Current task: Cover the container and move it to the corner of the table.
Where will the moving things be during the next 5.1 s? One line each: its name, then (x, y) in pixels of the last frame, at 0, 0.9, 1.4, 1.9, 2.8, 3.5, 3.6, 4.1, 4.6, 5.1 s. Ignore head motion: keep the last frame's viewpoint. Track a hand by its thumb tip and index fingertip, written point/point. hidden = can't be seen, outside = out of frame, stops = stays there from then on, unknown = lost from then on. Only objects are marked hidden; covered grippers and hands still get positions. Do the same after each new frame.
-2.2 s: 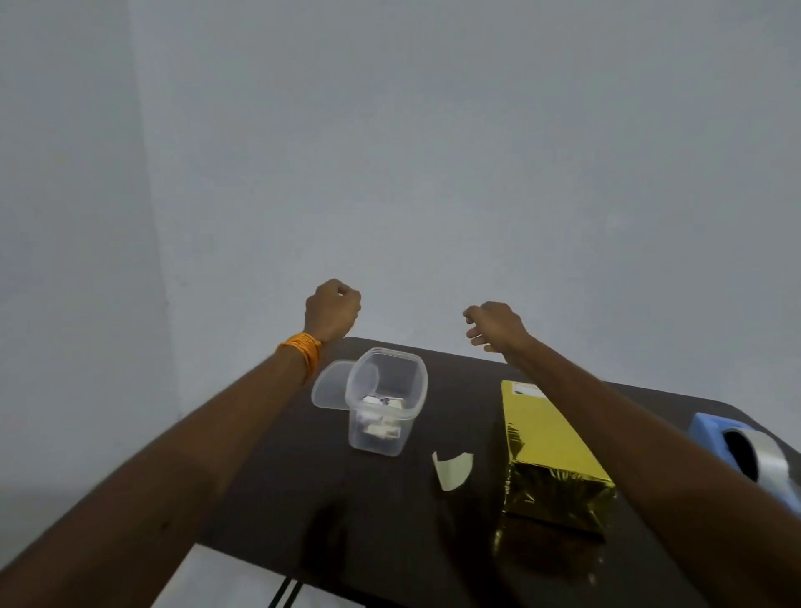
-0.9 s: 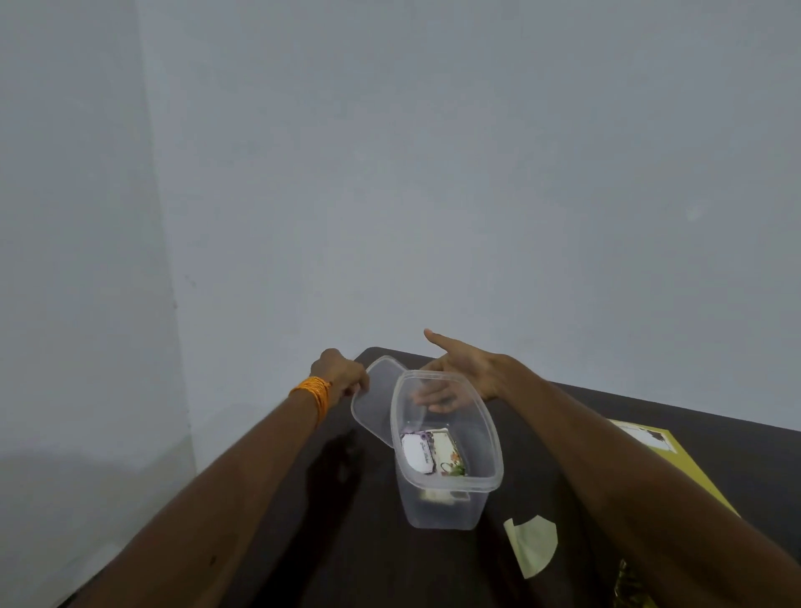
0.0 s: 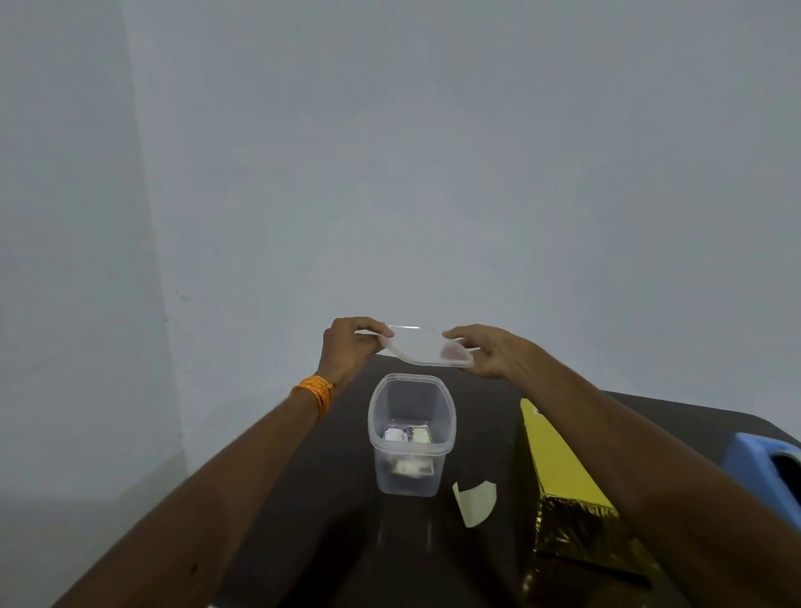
clear plastic container: (411, 441) (411, 441) (411, 441) (411, 441) (405, 458) (383, 445) (369, 438) (349, 401) (354, 387) (359, 380)
clear plastic lid: (419, 346) (410, 400) (409, 403) (407, 405) (405, 405) (387, 394) (374, 390) (353, 368) (356, 358) (361, 355)
left hand: (383, 339)/(387, 333) (369, 389)/(378, 395) (370, 387)/(377, 388) (379, 388)/(381, 372) (386, 394)/(375, 372) (363, 392)/(352, 389) (357, 401)/(346, 398) (341, 415)/(338, 392) (344, 405)/(339, 388) (337, 369)/(311, 346)
right hand: (444, 338)/(443, 343) (438, 379)/(444, 380) (436, 388)/(440, 389) (434, 388)/(433, 387) (407, 398)/(437, 391) (374, 415)/(413, 400) (348, 425)/(394, 399) (344, 422)/(357, 404) (349, 409)/(362, 401) (405, 399)/(419, 383)

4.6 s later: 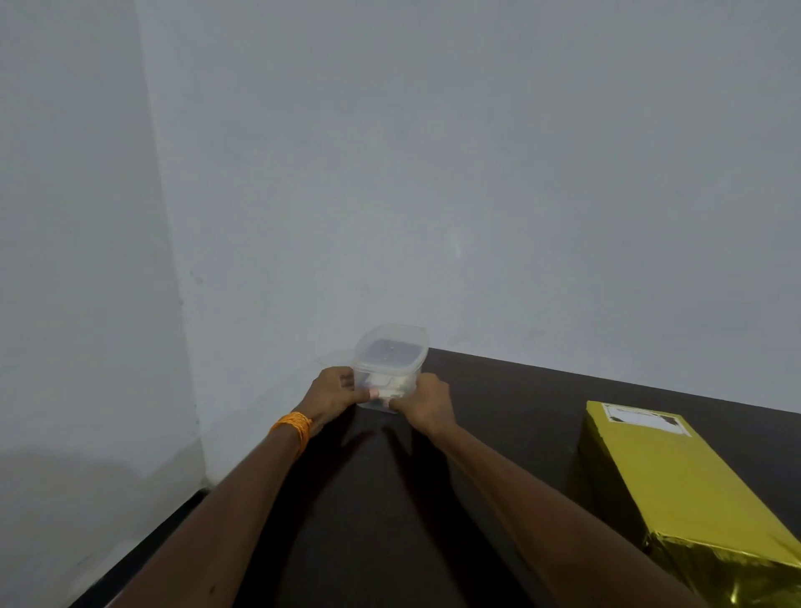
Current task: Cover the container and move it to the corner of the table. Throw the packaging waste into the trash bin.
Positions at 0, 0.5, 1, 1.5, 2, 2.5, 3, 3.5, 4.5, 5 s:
gold wrapped package: (686, 501) (686, 501) (686, 501) (686, 501) (686, 501) (686, 501) (686, 501) (686, 501) (677, 499) (624, 424)
left hand: (381, 402)/(374, 383) (377, 364)/(346, 336) (755, 395)/(713, 358) outside outside outside outside outside (627, 454)/(613, 462) (589, 397)/(587, 409)
right hand: (387, 407)/(399, 398) (454, 399)/(468, 381) (783, 421)/(781, 394) outside outside outside outside outside (716, 478)/(712, 464) (652, 411)/(643, 410)

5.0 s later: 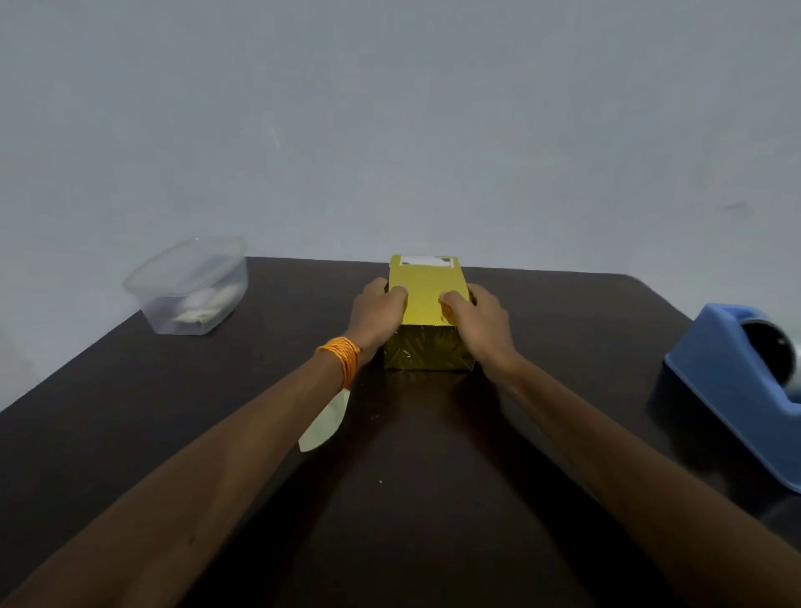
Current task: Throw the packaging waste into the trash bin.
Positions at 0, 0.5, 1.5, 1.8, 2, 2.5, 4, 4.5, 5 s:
gold wrapped package: (427, 308) (422, 283) (420, 281) (421, 275) (425, 274) (425, 272) (410, 279) stops
pale label backing paper: (325, 422) (325, 422) (325, 422) (325, 422) (325, 422) (325, 422) (325, 409) (404, 260) (545, 195)
left hand: (399, 287)/(402, 299) (398, 273)/(390, 273) (396, 273)/(388, 270) (396, 265)/(393, 261) (398, 262)/(395, 260) (398, 255)/(387, 261) (308, 406)/(318, 395) (403, 253)/(404, 259) (549, 161)/(550, 192)
right hand: (448, 292)/(447, 292) (436, 284)/(445, 272) (435, 269)/(447, 275) (433, 262)/(449, 270) (433, 261)/(450, 269) (439, 254)/(463, 269) (348, 395)/(339, 398) (404, 268)/(395, 266) (551, 197)/(546, 195)

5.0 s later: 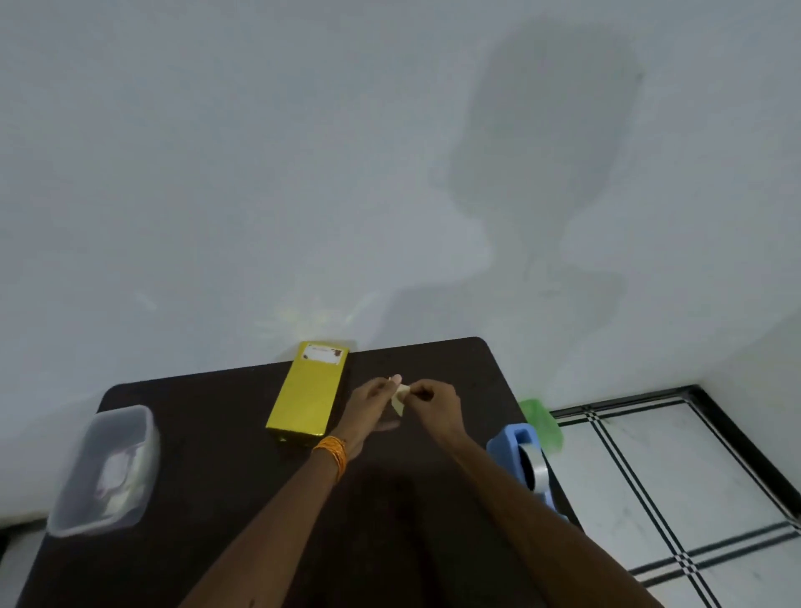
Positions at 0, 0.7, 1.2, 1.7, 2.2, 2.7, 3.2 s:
pale label backing paper: (399, 399) (568, 364) (595, 353) (614, 346) (633, 340) (594, 361) (561, 398)
left hand: (399, 381)/(403, 391) (563, 363)/(562, 362) (600, 359)/(596, 349) (614, 343)/(611, 343) (630, 331)/(624, 341) (589, 360)/(589, 360) (560, 400)/(560, 398)
right hand: (403, 397)/(401, 395) (574, 369)/(570, 364) (601, 356)/(592, 355) (617, 348)/(613, 343) (640, 344)/(636, 340) (599, 363)/(594, 359) (562, 396)/(560, 398)

